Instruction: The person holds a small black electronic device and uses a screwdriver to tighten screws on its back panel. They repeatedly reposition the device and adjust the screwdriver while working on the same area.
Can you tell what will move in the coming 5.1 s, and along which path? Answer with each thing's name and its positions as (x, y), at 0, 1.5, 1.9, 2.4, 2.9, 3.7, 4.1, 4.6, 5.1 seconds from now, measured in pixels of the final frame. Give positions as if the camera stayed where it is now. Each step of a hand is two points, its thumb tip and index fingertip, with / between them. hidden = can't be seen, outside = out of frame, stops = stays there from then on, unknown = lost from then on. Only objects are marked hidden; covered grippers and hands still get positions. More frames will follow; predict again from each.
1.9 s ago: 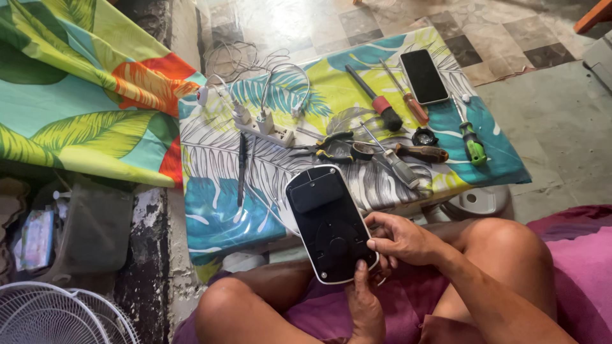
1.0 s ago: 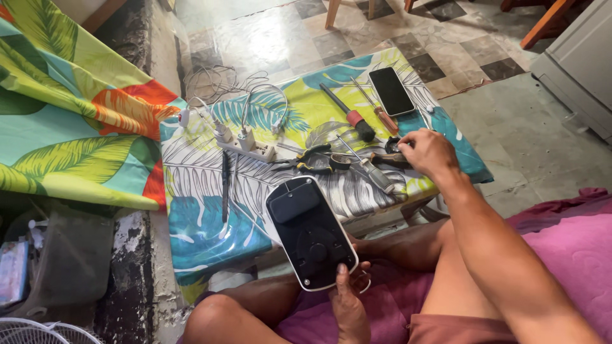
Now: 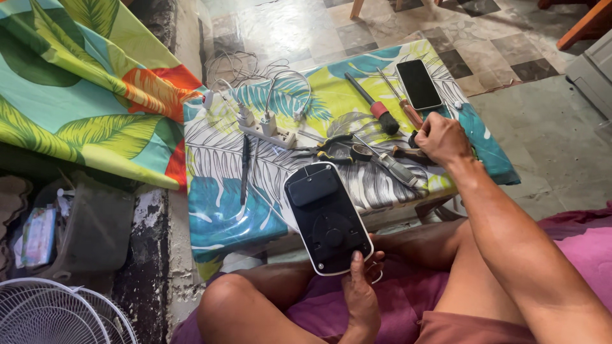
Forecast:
left hand: (356, 252)/(369, 238) (366, 244)/(381, 241) stops
right hand: (420, 129)/(427, 130) (380, 246)/(375, 238) (381, 244)/(377, 236) (377, 244)/(381, 236) stops

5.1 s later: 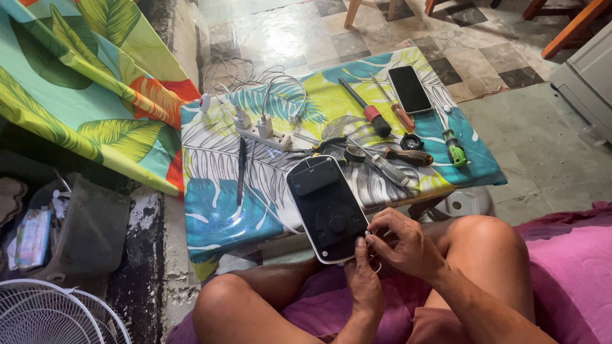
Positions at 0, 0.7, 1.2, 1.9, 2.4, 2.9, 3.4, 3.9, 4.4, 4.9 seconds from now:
gray-handled screwdriver: (386, 167) (386, 167) (386, 167) (386, 167) (390, 167) (445, 165) (406, 185) (408, 185) (386, 216) (388, 217)
right hand: (368, 237)/(372, 229) (368, 237)/(371, 229) (370, 237)/(371, 226) (396, 201)/(403, 183) (396, 177)/(405, 164) (462, 157)/(467, 132) (412, 177)/(409, 153) (412, 176)/(410, 153) (403, 219)/(377, 203) (376, 230)/(362, 189)

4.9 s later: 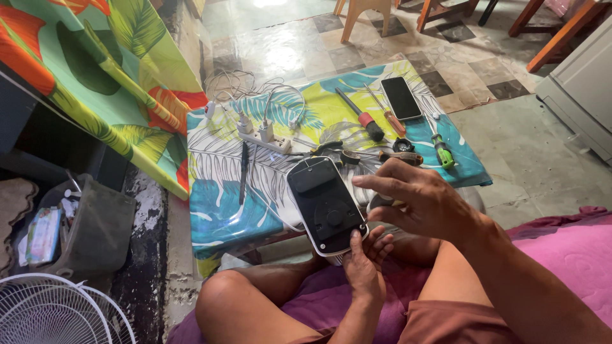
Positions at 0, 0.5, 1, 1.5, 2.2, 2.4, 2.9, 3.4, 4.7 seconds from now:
right hand: (368, 218)/(355, 179) (364, 208)/(346, 174) (365, 203)/(352, 162) (361, 210)/(343, 178) (357, 218)/(347, 177) (358, 213)/(339, 180) (361, 215)/(348, 177) (363, 214)/(343, 185) (365, 213)/(346, 179)

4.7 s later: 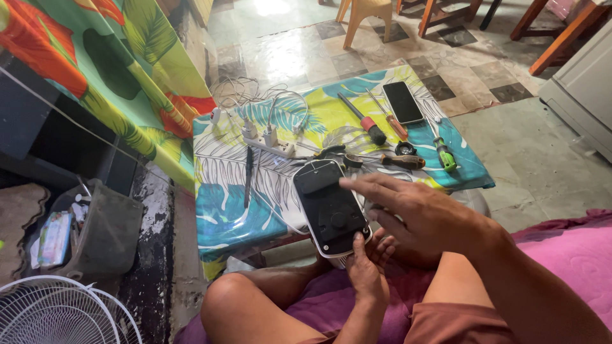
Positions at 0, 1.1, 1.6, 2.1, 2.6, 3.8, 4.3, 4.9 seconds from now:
gray-handled screwdriver: (371, 206) (372, 205) (376, 203) (377, 203) (373, 206) (372, 203) (369, 199) (364, 195)
left hand: (357, 236)/(371, 231) (357, 236)/(373, 232) (358, 235)/(372, 230) (359, 236)/(372, 229) (357, 236)/(371, 229) (356, 237)/(371, 232) (356, 238)/(378, 235) (333, 245)/(334, 236)
right hand: (368, 216)/(349, 183) (368, 217)/(349, 180) (367, 215)/(355, 188) (360, 220)/(352, 187) (363, 223)/(354, 194) (358, 219)/(363, 187) (359, 215)/(361, 181) (357, 210)/(355, 177)

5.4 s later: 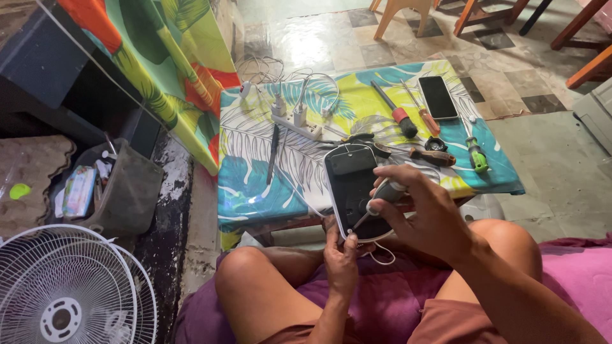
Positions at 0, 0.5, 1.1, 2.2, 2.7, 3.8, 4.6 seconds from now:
black device with white rim: (359, 193) (359, 193) (359, 192) (372, 198) (367, 196) (370, 198) (363, 207)
gray-handled screwdriver: (382, 197) (375, 196) (370, 202) (373, 194) (374, 205) (384, 208) (461, 150)
left hand: (353, 233)/(351, 217) (350, 232)/(350, 216) (351, 232)/(350, 216) (365, 238)/(363, 224) (361, 236)/(360, 223) (366, 239)/(363, 225) (344, 226)/(347, 223)
right hand: (373, 207)/(378, 170) (365, 208)/(367, 171) (363, 211)/(358, 181) (359, 200)/(370, 175) (378, 221)/(360, 189) (362, 225)/(381, 195) (467, 162)/(477, 150)

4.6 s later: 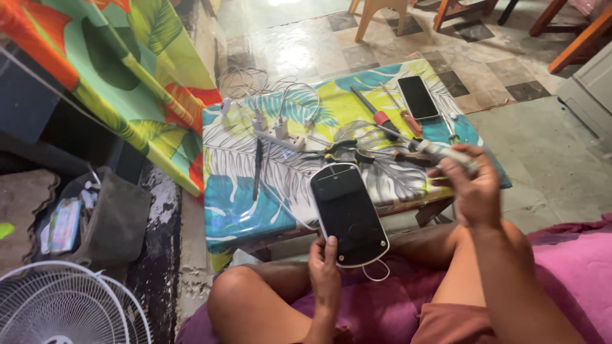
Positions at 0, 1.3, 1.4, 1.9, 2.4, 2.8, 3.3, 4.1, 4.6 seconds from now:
black device with white rim: (349, 215) (349, 227) (347, 227) (355, 228) (357, 223) stops
gray-handled screwdriver: (438, 153) (371, 170) (365, 171) (360, 169) (358, 165) stops
small silver screw: (382, 244) (385, 251) (384, 251) (391, 252) (392, 247) stops
left hand: (331, 237)/(335, 232) (316, 205)/(324, 195) (316, 206)/(323, 197) (330, 208)/(335, 201) (332, 202)/(337, 194) (332, 199)/(336, 192) (335, 197)/(339, 191) stops
right hand: (446, 164)/(455, 150) (377, 182)/(374, 164) (373, 183)/(370, 165) (369, 182)/(365, 164) (367, 181)/(367, 162) (424, 140)/(423, 134) (411, 141)/(413, 139) stops

